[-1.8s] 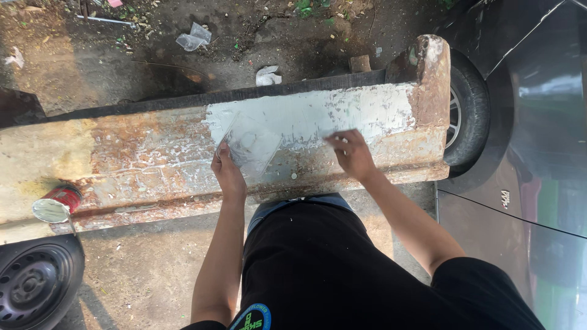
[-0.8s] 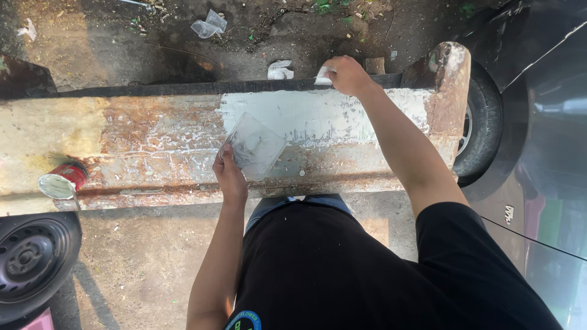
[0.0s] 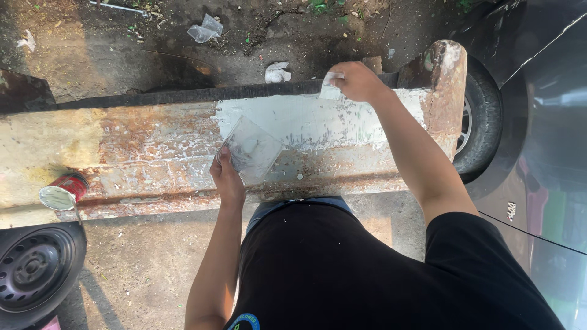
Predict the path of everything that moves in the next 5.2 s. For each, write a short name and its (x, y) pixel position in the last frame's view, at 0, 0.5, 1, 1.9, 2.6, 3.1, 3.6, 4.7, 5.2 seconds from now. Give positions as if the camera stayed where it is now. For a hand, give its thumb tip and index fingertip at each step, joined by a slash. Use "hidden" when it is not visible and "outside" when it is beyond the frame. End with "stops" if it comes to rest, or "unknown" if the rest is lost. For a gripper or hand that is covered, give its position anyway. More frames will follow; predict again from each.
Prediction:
clear plastic CD case palette: (252, 149) (257, 148) (257, 151) (256, 156) (256, 155) (259, 149) (253, 144) (285, 121) (355, 130)
small plastic putty spreader: (331, 86) (328, 132) (321, 91) (330, 147) (329, 154) (333, 129) (322, 108) (355, 136) (381, 138)
left hand: (222, 146)/(237, 145) (227, 148)/(241, 144) (226, 151)/(239, 147) (226, 157)/(240, 154) (227, 158)/(240, 155) (229, 149)/(242, 147) (221, 146)/(236, 140) (263, 124)/(270, 116) (340, 137)/(339, 125)
right hand: (326, 80)/(324, 74) (336, 139)/(321, 133) (321, 89)/(313, 85) (331, 149)/(319, 143) (335, 170)/(322, 162) (337, 131)/(322, 124) (325, 118)/(313, 108) (359, 144)/(358, 135) (390, 143)/(391, 132)

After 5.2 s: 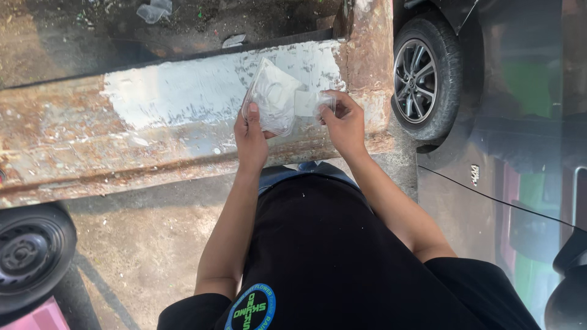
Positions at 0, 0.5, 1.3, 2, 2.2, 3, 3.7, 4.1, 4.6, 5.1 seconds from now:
clear plastic CD case palette: (273, 96) (291, 120) (200, 98) (188, 96) (192, 98) (201, 92) (202, 89) (201, 94) (225, 99) (226, 121)
small plastic putty spreader: (313, 104) (305, 103) (285, 62) (274, 67) (284, 112) (287, 127) (288, 139) (271, 47) (249, 74) (223, 76)
left hand: (252, 105)/(260, 93) (283, 127)/(278, 108) (187, 111)/(187, 97) (173, 107)/(174, 93) (177, 109)/(179, 95) (184, 101)/(188, 88) (184, 100)/(188, 86) (180, 104)/(186, 91) (195, 96)/(205, 88) (192, 102)/(210, 97)
right hand: (322, 108)/(323, 96) (314, 106)/(314, 97) (288, 63)/(286, 59) (280, 74)/(267, 62) (289, 120)/(275, 112) (295, 137)/(281, 129) (296, 148)/(283, 139) (275, 48)/(273, 39) (261, 75)/(255, 67) (242, 80)/(236, 76)

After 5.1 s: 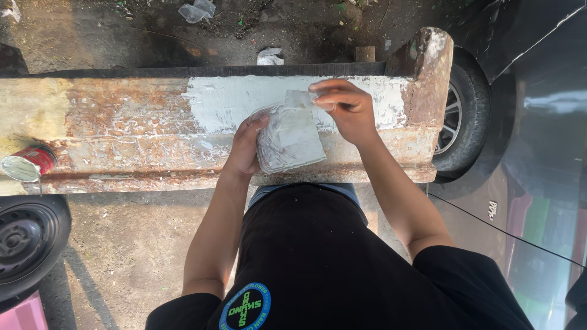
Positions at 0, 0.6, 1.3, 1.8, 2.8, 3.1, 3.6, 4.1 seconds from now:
clear plastic CD case palette: (290, 138) (283, 128) (291, 121) (301, 117) (304, 119) (304, 128) (309, 142) (314, 153)
small plastic putty spreader: (305, 99) (342, 88) (327, 109) (319, 124) (329, 119) (345, 115) (350, 92) (340, 108)
left hand: (265, 117)/(277, 113) (261, 117)/(269, 113) (274, 116)/(280, 102) (291, 123)/(290, 100) (295, 143)/(308, 120) (287, 154)/(309, 139) (301, 167)/(316, 163) (309, 173)/(323, 168)
right hand: (320, 105)/(318, 101) (348, 98)/(348, 87) (340, 120)/(331, 107) (320, 130)/(319, 117) (336, 121)/(329, 116) (356, 119)/(354, 116) (359, 87)/(354, 82) (340, 101)/(332, 98)

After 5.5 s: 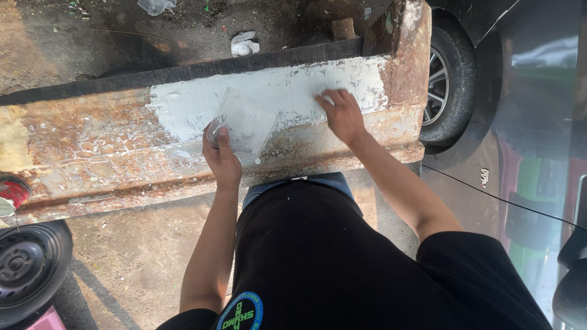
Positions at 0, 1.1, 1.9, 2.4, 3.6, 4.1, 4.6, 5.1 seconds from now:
clear plastic CD case palette: (245, 126) (243, 125) (245, 124) (248, 121) (250, 122) (253, 122) (257, 115) (260, 107)
small plastic putty spreader: (321, 96) (328, 86) (334, 119) (334, 88) (329, 107) (316, 65) (324, 77) (330, 121)
left hand: (222, 129)/(222, 119) (222, 129)/(222, 119) (222, 127)/(223, 118) (227, 124)/(228, 114) (230, 127)/(229, 118) (235, 124)/(233, 114) (237, 113)/(236, 104) (239, 108)/(240, 99)
right hand: (332, 103)/(313, 93) (339, 95)/(324, 83) (340, 121)/(339, 116) (343, 93)/(336, 85) (335, 110)/(329, 107) (325, 64)/(313, 62) (331, 88)/(318, 76) (338, 133)/(325, 119)

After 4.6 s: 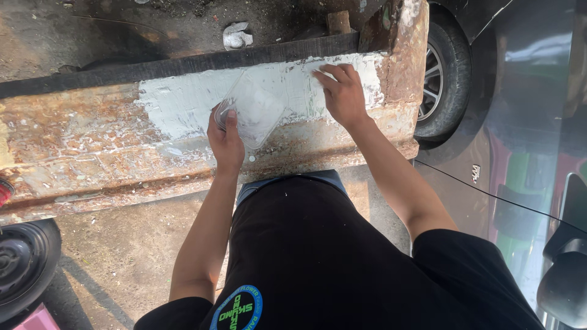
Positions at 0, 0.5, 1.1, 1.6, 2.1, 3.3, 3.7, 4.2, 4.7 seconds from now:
clear plastic CD case palette: (250, 111) (254, 103) (251, 87) (236, 91) (246, 89) (384, 183) (399, 201) (387, 188) (389, 181)
small plastic putty spreader: (319, 73) (324, 118) (318, 128) (298, 123) (287, 90) (399, 195) (411, 197) (398, 187) (386, 183)
left hand: (230, 110)/(229, 100) (233, 104)/(233, 94) (228, 84)/(230, 75) (211, 95)/(209, 83) (223, 90)/(225, 81) (374, 182)/(383, 172) (395, 199)/(402, 191) (379, 188)/(388, 179) (379, 185)/(385, 172)
right hand: (326, 84)/(313, 72) (332, 130)/(319, 116) (319, 142)/(310, 128) (303, 134)/(289, 122) (293, 103)/(282, 93) (401, 200)/(401, 195) (414, 202)/(413, 196) (402, 193)/(400, 187) (388, 189)/(387, 184)

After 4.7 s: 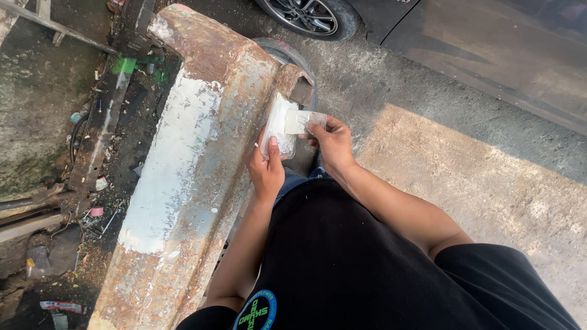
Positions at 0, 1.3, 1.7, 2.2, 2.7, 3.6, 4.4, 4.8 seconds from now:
clear plastic CD case palette: (280, 126) (288, 117) (299, 120) (303, 126) (307, 127) (293, 125) (294, 118) (301, 121)
small plastic putty spreader: (305, 122) (318, 103) (313, 101) (314, 116) (331, 101) (342, 117) (341, 107) (329, 109)
left hand: (274, 140)/(271, 125) (283, 132)/(285, 129) (301, 137)/(296, 132) (294, 136)/(283, 112) (298, 141)/(293, 123) (278, 136)/(284, 130) (282, 133)/(283, 121) (293, 135)/(294, 121)
right hand: (310, 124)/(308, 121) (324, 104)/(323, 101) (317, 100)/(315, 97) (320, 116)/(317, 111) (336, 102)/(333, 99) (346, 120)/(344, 117) (344, 109)/(343, 105) (333, 110)/(332, 105)

